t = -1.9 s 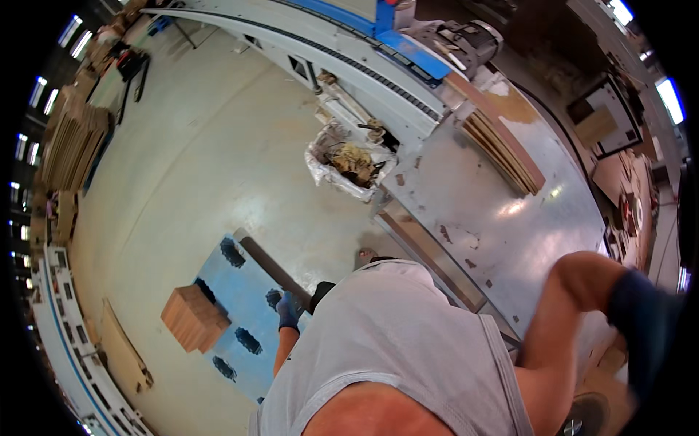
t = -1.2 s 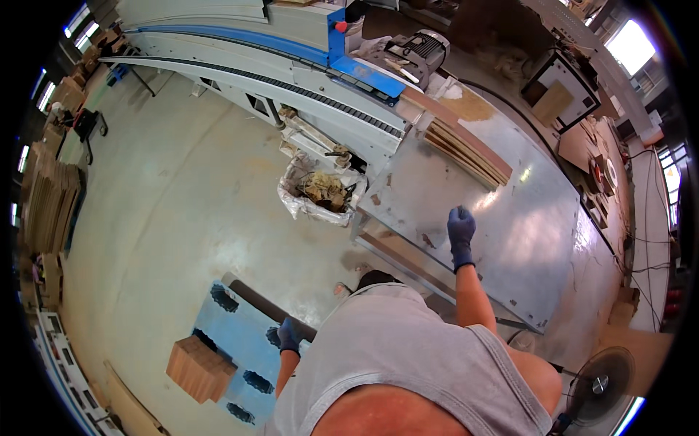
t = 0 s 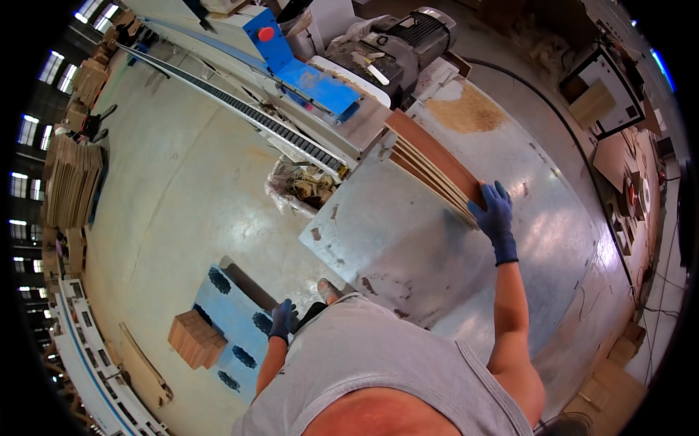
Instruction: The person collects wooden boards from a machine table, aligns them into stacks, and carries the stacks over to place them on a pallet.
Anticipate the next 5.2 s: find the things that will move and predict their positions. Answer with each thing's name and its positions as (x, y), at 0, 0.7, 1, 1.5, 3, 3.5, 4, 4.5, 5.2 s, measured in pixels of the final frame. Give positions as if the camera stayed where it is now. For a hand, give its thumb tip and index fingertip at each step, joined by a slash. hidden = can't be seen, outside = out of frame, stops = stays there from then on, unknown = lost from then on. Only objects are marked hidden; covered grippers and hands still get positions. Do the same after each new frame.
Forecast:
stack of narrow wooden boards: (439, 168) (443, 180) (443, 180) (452, 182) (426, 203) (374, 269) (378, 279) (377, 277) (420, 257)
left hand: (289, 300)/(293, 301) (286, 301)/(292, 301) (291, 312)/(293, 314) (297, 305)/(299, 306) (314, 297)/(316, 296) (313, 255)/(326, 252) (320, 271)/(331, 266) (312, 278)/(323, 269) (345, 229)/(349, 218)
right hand: (472, 202)/(482, 181) (454, 176)/(461, 156) (444, 155)/(453, 129) (415, 151)/(419, 130) (423, 208)/(418, 197) (374, 282)/(365, 258) (379, 291)/(364, 269) (382, 292)/(359, 269) (416, 276)/(409, 242)

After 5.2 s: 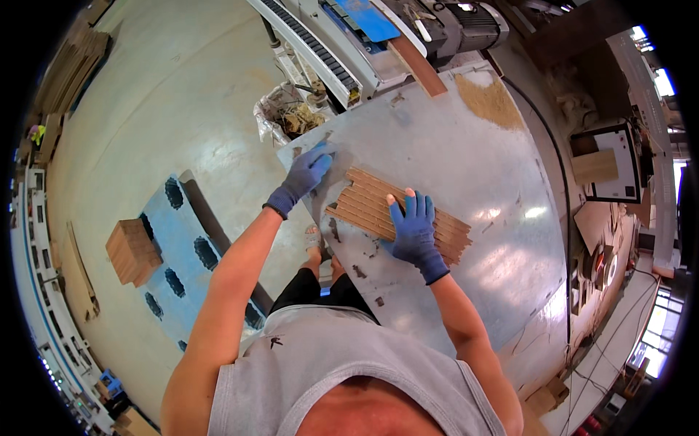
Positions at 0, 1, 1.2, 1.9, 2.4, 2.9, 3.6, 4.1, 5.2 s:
stack of narrow wooden boards: (400, 216) (402, 230) (404, 232) (404, 233) (410, 237) (399, 232) (328, 215) (205, 250) (135, 299)
left hand: (330, 158)/(337, 149) (350, 186)/(359, 169) (351, 188)/(361, 173) (354, 184)/(361, 165) (385, 208)/(387, 186) (380, 207)/(381, 186) (300, 218)/(323, 206) (186, 253)/(203, 238) (132, 305)/(136, 298)
right hand: (388, 235)/(395, 194) (389, 259)/(412, 218) (395, 263)/(417, 222) (396, 261)/(412, 225) (398, 263)/(413, 224) (396, 258)/(411, 227) (325, 245)/(339, 207) (204, 256)/(202, 235) (138, 291)/(145, 277)

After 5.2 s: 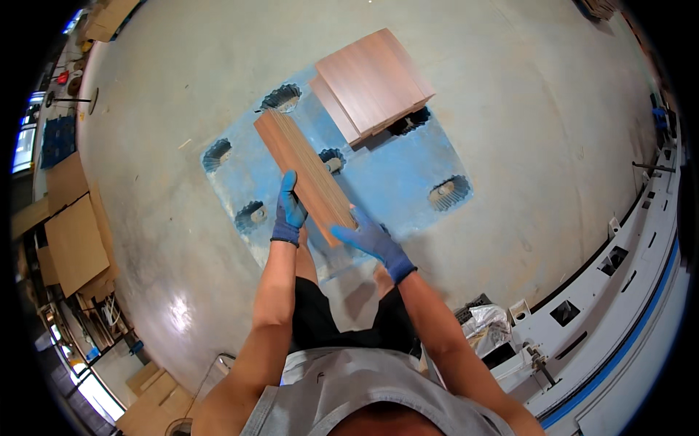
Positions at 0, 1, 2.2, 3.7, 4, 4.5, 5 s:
stack of narrow wooden boards: (307, 177) (329, 111) (336, 110) hidden hidden hidden hidden
left hand: (293, 172)/(306, 163) (324, 106)/(328, 107) (341, 106)/(334, 110) (398, 270)/(394, 270) (388, 268)/(386, 268) (331, 316)/(327, 314) (349, 355)/(346, 348)
right hand: (334, 230)/(352, 206) (348, 146)/(359, 146) (362, 141)/(367, 144) (461, 302)/(460, 304) (432, 343)/(432, 342) (398, 368)/(395, 368) (422, 433)/(428, 433)

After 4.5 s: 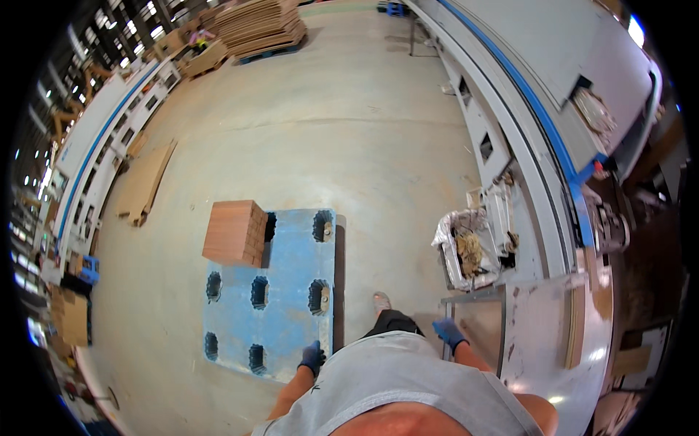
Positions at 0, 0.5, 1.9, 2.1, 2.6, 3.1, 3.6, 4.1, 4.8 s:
left hand: (320, 342)/(321, 346) (363, 353)/(356, 351) (392, 347)/(387, 344) (390, 348)/(387, 346) (391, 331)/(387, 331) (401, 334)/(398, 333) (409, 336)/(405, 335) (408, 340)/(404, 336) (405, 341)/(400, 336)
right hand: (433, 328)/(433, 331) (508, 320)/(510, 313) (522, 372)/(531, 367) stops

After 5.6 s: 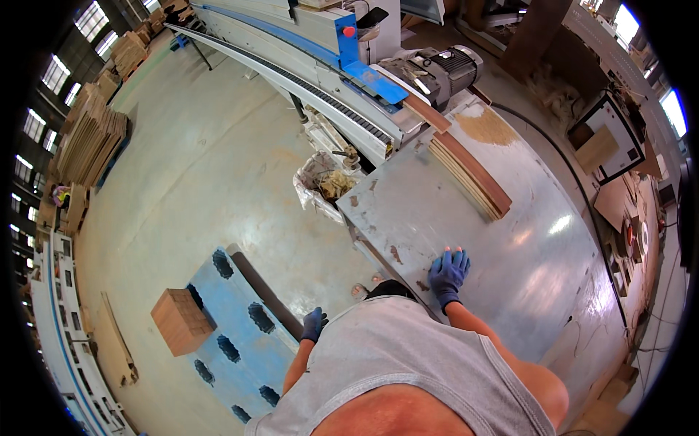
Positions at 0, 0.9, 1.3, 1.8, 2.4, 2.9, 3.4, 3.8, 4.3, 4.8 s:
single narrow wooden board: hidden hidden hidden hidden hidden (453, 192) (448, 198) (437, 214) (434, 211) (448, 219)

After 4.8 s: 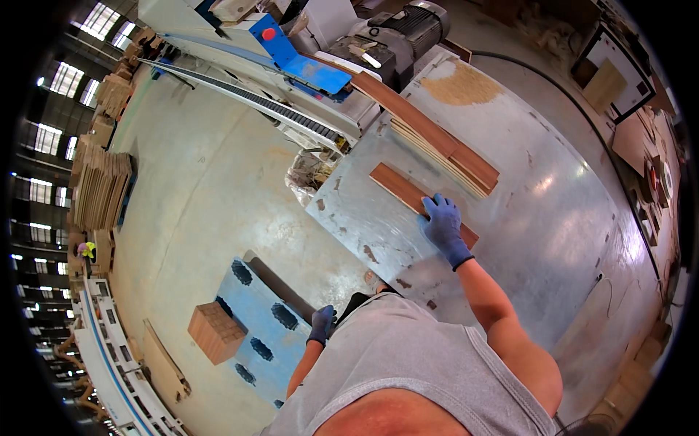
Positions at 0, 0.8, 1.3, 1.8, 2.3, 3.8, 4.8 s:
stack of narrow wooden boards: (448, 154) (448, 154) (448, 154) (448, 154) (442, 145) (388, 252) (394, 243)
single narrow wooden board: (423, 204) (468, 191) (452, 138) hidden hidden hidden hidden
left hand: (329, 307)/(332, 307) (332, 297)/(335, 297) (334, 294)/(336, 294) (335, 292)/(338, 293) (334, 293)/(337, 294) (315, 253)/(329, 249) (330, 217)/(335, 209)
right hand: (421, 216)/(423, 199) (470, 206)/(472, 190) (445, 151)/(448, 136) (409, 128)/(417, 104) (430, 136)/(431, 123) (378, 257)/(370, 237) (390, 254)/(376, 221)

